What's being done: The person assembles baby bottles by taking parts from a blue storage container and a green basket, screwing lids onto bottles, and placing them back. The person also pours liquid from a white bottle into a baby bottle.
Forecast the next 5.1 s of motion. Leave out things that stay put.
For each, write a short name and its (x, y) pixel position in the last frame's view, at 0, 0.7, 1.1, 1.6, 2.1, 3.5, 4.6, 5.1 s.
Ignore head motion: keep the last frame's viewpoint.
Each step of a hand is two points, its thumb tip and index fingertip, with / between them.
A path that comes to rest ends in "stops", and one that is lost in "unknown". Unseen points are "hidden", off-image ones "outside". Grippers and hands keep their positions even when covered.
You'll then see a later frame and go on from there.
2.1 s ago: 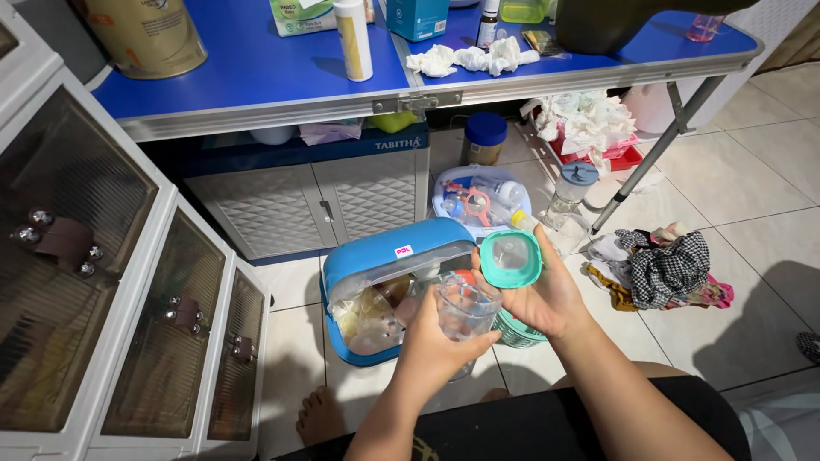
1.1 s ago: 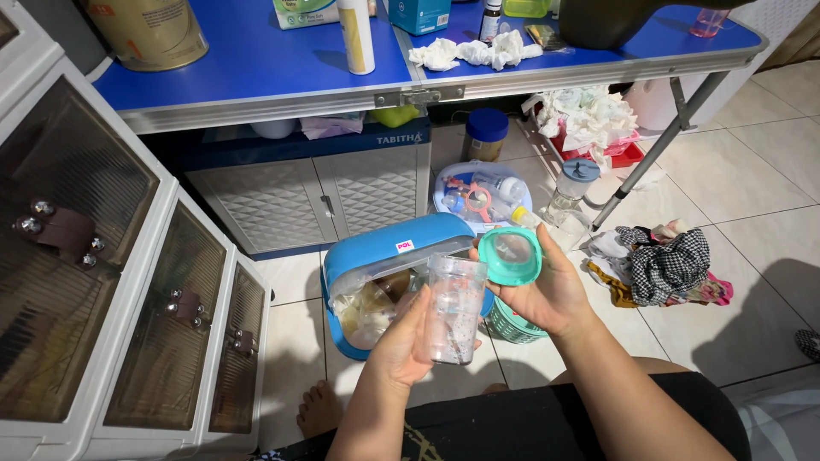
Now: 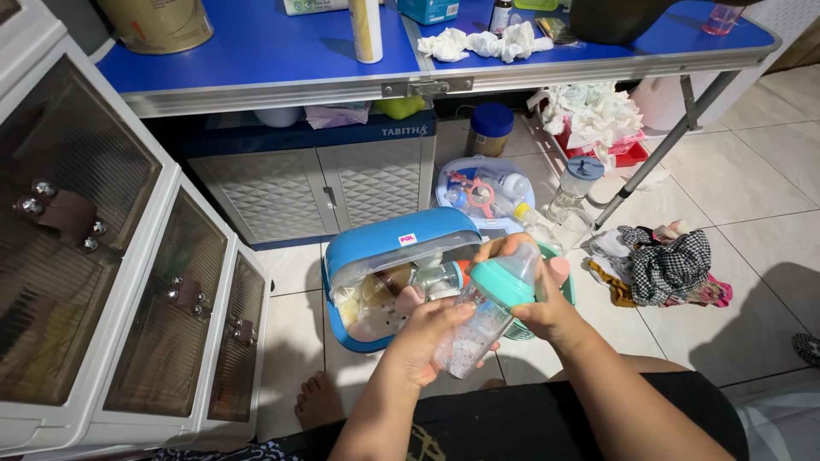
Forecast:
clear baby bottle body: (471, 333) (483, 324) (482, 311) (468, 287) (459, 265) (453, 277) (421, 273) (466, 308)
teal bottle lid with clear cap: (506, 279) (515, 280) (523, 282) (515, 266) (517, 266) (485, 308) (480, 294) (497, 282)
left hand: (475, 309)/(484, 307) (502, 308)/(496, 296) (506, 321)/(485, 276) (497, 313)/(473, 264) (507, 317)/(477, 250) (474, 320)/(458, 253) (490, 314)/(421, 256) (501, 351)/(471, 274)
right hand: (515, 309)/(504, 256) (529, 242)/(498, 257) (550, 256)/(506, 254) (533, 257)/(494, 232) (526, 287)/(499, 233) (467, 304)/(471, 260) (540, 270)/(459, 248) (498, 328)/(480, 254)

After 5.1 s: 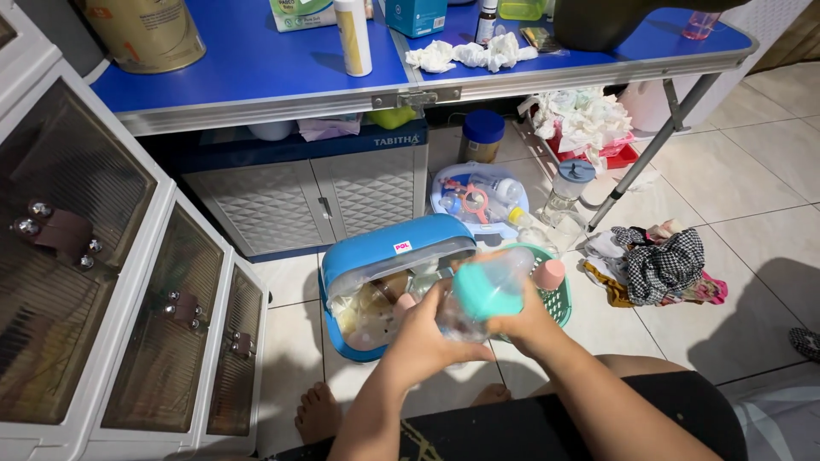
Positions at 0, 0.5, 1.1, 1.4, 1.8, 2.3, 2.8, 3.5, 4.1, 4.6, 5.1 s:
clear baby bottle body: (461, 314) (464, 330) (477, 323) (479, 320) (479, 316) (490, 324) (487, 328) (476, 324) (462, 296) (446, 266) (446, 272)
teal bottle lid with clear cap: (491, 287) (478, 296) (488, 274) (492, 273) (495, 273) (511, 285) (503, 287) (511, 292) (514, 287) (498, 298) (495, 310)
left hand: (496, 355)/(465, 280) (494, 347)/(466, 293) (512, 355)/(474, 303) (513, 348)/(478, 298) (501, 332)/(455, 265) (519, 338)/(472, 275) (509, 328)/(488, 293) (502, 349)/(474, 282) (478, 329)/(470, 265) (494, 327)/(394, 247) (493, 337)/(410, 238)
right hand: (492, 333)/(473, 260) (466, 329)/(457, 277) (487, 279)/(473, 258) (508, 256)/(473, 254) (514, 260)/(478, 245) (517, 259)/(494, 249) (503, 254)/(491, 259) (515, 266)/(504, 260) (525, 263)/(492, 255) (493, 309)/(494, 267) (513, 288)/(469, 265)

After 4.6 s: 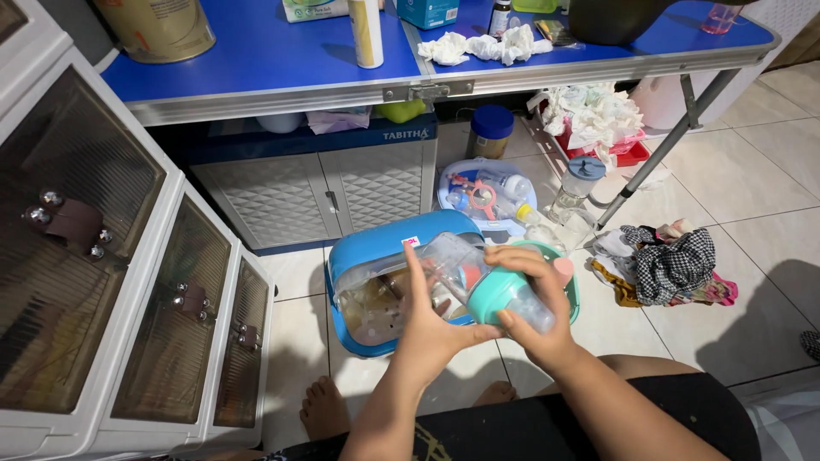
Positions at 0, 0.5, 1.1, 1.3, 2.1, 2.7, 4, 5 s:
clear baby bottle body: (452, 265) (452, 270) (445, 280) (447, 267) (451, 272) (450, 308) (497, 335) (493, 335)
teal bottle lid with clear cap: (506, 298) (502, 310) (496, 306) (500, 299) (512, 299) (484, 286) (548, 274) (542, 270)
left hand: (500, 327)/(400, 244) (499, 337)/(416, 236) (500, 330)/(402, 256) (505, 329)/(398, 246) (509, 326)/(424, 264) (485, 332)/(450, 276) (527, 394)/(495, 288) (526, 388)/(490, 288)
right hand: (501, 309)/(502, 267) (521, 288)/(476, 263) (490, 274)/(486, 281) (506, 267)/(490, 259) (517, 320)/(486, 254) (485, 318)/(479, 254) (559, 236)/(513, 255) (577, 233)/(511, 248)

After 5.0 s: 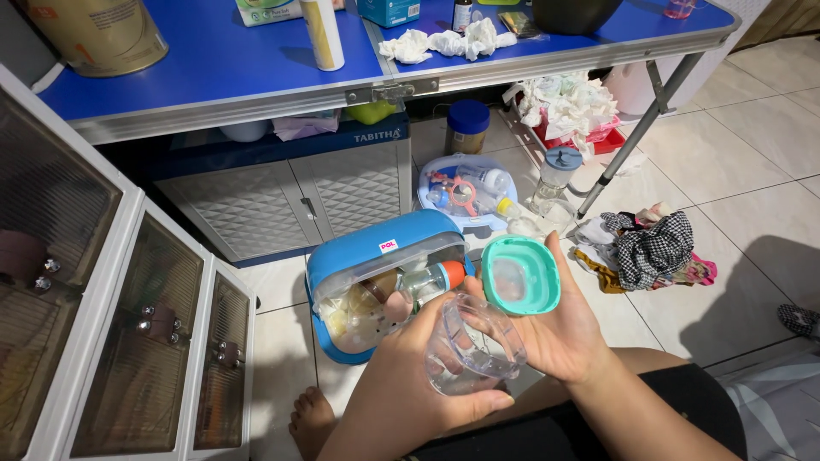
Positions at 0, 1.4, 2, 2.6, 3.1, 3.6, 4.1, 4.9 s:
clear baby bottle body: (471, 350) (461, 361) (456, 359) stops
teal bottle lid with clear cap: (520, 275) (511, 281) (507, 277) (512, 274) (508, 280) (499, 284) (513, 273) (492, 293)
left hand: (507, 405)/(467, 298) (503, 373)/(448, 280) (492, 359)/(442, 286) (490, 356)/(442, 284) (485, 349)/(447, 284) (488, 347)/(456, 289) (488, 352)/(452, 283) (485, 350)/(472, 303)
right hand: (554, 234)/(487, 255) (544, 242)/(491, 247) (520, 245)/(484, 258) (515, 237)/(482, 263) (517, 250)/(500, 244) (505, 280)/(498, 241) (523, 231)/(477, 255) (497, 288)/(500, 254)

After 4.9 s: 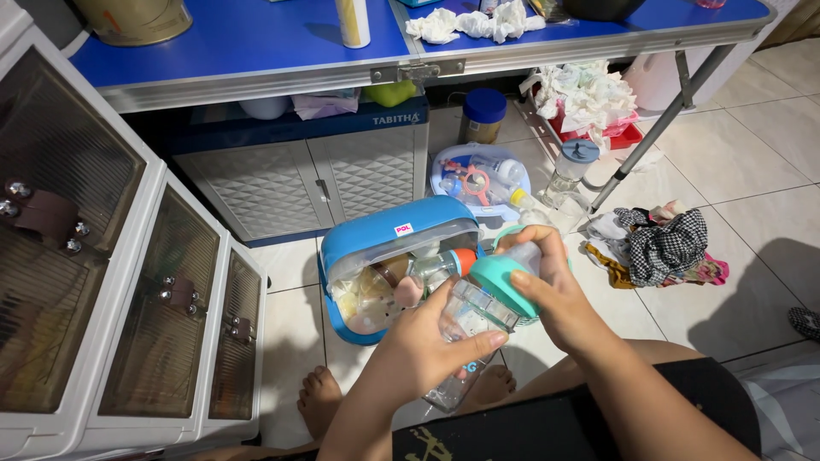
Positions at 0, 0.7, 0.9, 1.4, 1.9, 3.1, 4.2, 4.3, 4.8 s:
clear baby bottle body: (466, 344) (465, 347) (464, 348) (468, 343) (481, 350) (487, 353) (485, 338) (485, 339) (491, 349)
teal bottle lid with clear cap: (507, 282) (498, 290) (498, 290) (495, 293) (503, 283) (507, 279) (503, 275) (507, 279) (506, 292)
left hand: (502, 336)/(488, 291) (504, 342)/(486, 285) (506, 341)/(489, 294) (506, 336)/(486, 299) (500, 323)/(452, 260) (492, 316)/(449, 254) (515, 325)/(493, 305) (516, 332)/(494, 312) (519, 330)/(501, 310)
right hand: (513, 277)/(517, 244) (504, 290)/(497, 254) (504, 290)/(499, 255) (497, 287)/(492, 261) (504, 257)/(495, 253) (515, 254)/(497, 253) (503, 277)/(500, 238) (509, 265)/(501, 247) (492, 261)/(504, 261)

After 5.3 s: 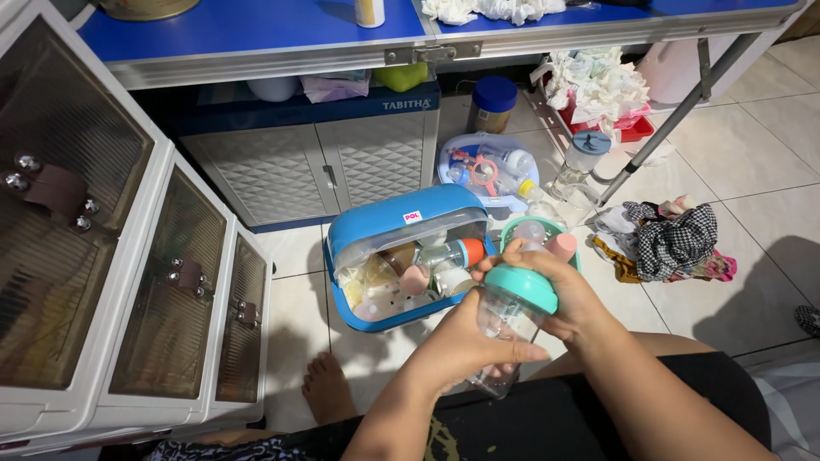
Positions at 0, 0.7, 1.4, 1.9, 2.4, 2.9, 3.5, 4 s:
clear baby bottle body: (502, 341) (491, 324) (505, 341) (499, 343) (490, 335) (483, 353) (465, 299) (427, 318)
teal bottle lid with clear cap: (521, 287) (494, 290) (522, 282) (518, 274) (504, 266) (502, 294) (490, 278) (455, 343)
left hand: (545, 354)/(518, 305) (515, 337)/(470, 310) (543, 344)/(514, 295) (528, 308)/(505, 250) (525, 332)/(449, 237) (526, 361)/(438, 238) (508, 333)/(419, 238) (434, 287)/(431, 289)
right hand: (507, 254)/(512, 261) (478, 266)/(487, 267) (509, 254)/(505, 264) (569, 253)/(517, 232) (526, 277)/(495, 212) (497, 336)/(483, 273) (468, 306)/(468, 260) (434, 391)/(431, 326)

